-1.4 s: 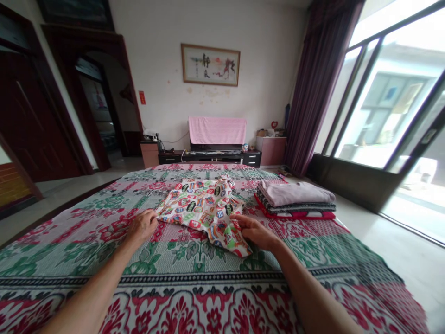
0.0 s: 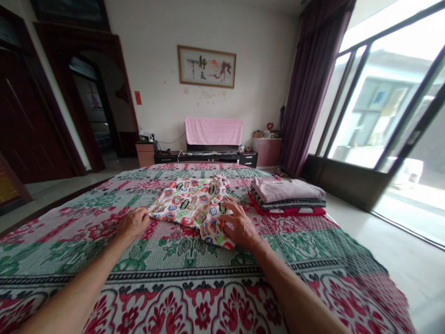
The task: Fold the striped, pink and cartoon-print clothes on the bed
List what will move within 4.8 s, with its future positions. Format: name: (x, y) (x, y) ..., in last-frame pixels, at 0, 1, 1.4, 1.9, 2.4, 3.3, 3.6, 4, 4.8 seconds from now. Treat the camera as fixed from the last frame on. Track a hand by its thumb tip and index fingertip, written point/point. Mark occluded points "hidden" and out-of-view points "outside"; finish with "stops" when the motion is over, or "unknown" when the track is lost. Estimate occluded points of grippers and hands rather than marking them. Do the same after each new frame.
cartoon-print sleeveless shirt: (193, 206) (194, 205) (195, 204) (196, 203) (196, 202) (194, 203) (195, 203) (193, 196) (193, 163)
left hand: (147, 216)/(149, 217) (152, 218)/(150, 220) (151, 216)/(148, 218) (150, 214)/(149, 214) (150, 213)/(149, 213) (145, 215)/(148, 212) (145, 215)/(149, 211) (145, 208)/(147, 204) (121, 136)/(124, 135)
right hand: (226, 226)/(217, 220) (229, 226)/(221, 226) (229, 220)/(229, 228) (236, 209)/(234, 217) (241, 204)/(237, 215) (232, 211)/(236, 218) (230, 214)/(234, 219) (236, 205)/(237, 207) (272, 121)/(272, 125)

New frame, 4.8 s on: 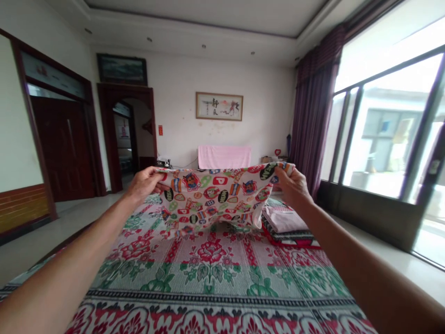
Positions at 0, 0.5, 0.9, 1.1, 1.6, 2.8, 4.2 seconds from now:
cartoon-print sleeveless shirt: (216, 197) (206, 220) (206, 163) (211, 155) (208, 232) (207, 238) (209, 237)
left hand: (165, 175)/(166, 173) (156, 151)/(156, 150) (163, 142)/(161, 140) (165, 143)/(164, 142) unknown
right hand: (275, 168)/(275, 169) (270, 135)/(270, 134) (252, 123)/(254, 123) (255, 129)/(257, 129) (245, 262)/(249, 264) (246, 262)/(253, 265) unknown

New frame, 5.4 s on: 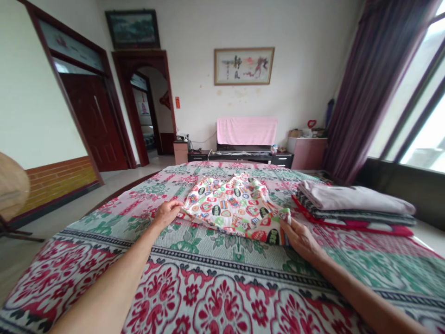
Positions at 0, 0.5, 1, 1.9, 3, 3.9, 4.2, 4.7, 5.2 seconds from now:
cartoon-print sleeveless shirt: (231, 208) (227, 208) (232, 201) (232, 200) (232, 200) (228, 199) (230, 196) (227, 207) (230, 219)
right hand: (279, 220)/(273, 222) (271, 219)/(275, 228) (274, 204)/(273, 200) (275, 204)/(274, 199) (276, 203)/(275, 198) (277, 222)/(267, 221) (279, 215)/(272, 215) (281, 223)/(278, 230) (276, 211)/(270, 212)

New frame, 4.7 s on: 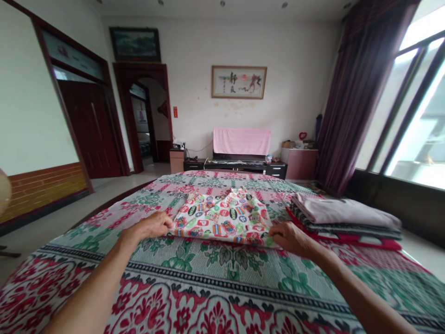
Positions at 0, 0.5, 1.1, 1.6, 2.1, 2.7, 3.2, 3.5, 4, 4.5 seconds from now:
cartoon-print sleeveless shirt: (222, 220) (225, 232) (223, 232) (224, 232) (222, 233) (222, 232) stops
left hand: (163, 232)/(167, 237) (169, 222)/(168, 227) (168, 223)/(169, 226) unknown
right hand: (277, 236)/(274, 244) (272, 224)/(266, 224) (263, 221)/(258, 219) stops

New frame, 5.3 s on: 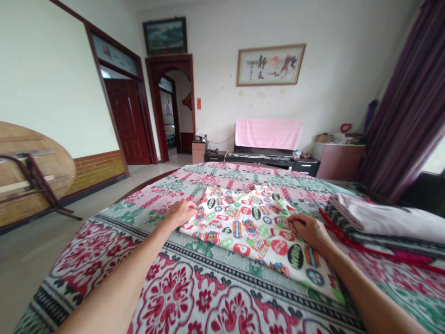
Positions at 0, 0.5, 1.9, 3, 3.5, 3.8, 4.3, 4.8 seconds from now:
left hand: (196, 211)/(195, 211) (198, 212)/(202, 206) (190, 225)/(187, 224) (195, 216)/(190, 217) (196, 216)/(194, 216) (193, 217)/(192, 215) (186, 223)/(186, 223) (184, 233)/(191, 229)

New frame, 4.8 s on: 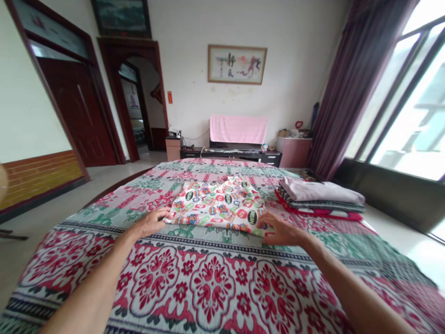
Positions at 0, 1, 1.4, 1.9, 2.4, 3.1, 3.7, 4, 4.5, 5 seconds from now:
cartoon-print sleeveless shirt: (218, 206) (219, 207) (223, 217) (218, 216) (217, 215) (219, 219) (220, 219) (224, 221) (224, 221) (230, 216)
left hand: (166, 224)/(172, 220) (167, 214)/(171, 217) (172, 212)/(172, 221) (174, 216)/(176, 210) unknown
right hand: (266, 238)/(259, 230) (273, 222)/(269, 227) (272, 221)/(270, 224) (254, 212)/(247, 208) (250, 215)/(245, 211) (251, 214)/(246, 211) (251, 215)/(245, 211) (252, 211)/(247, 208) unknown

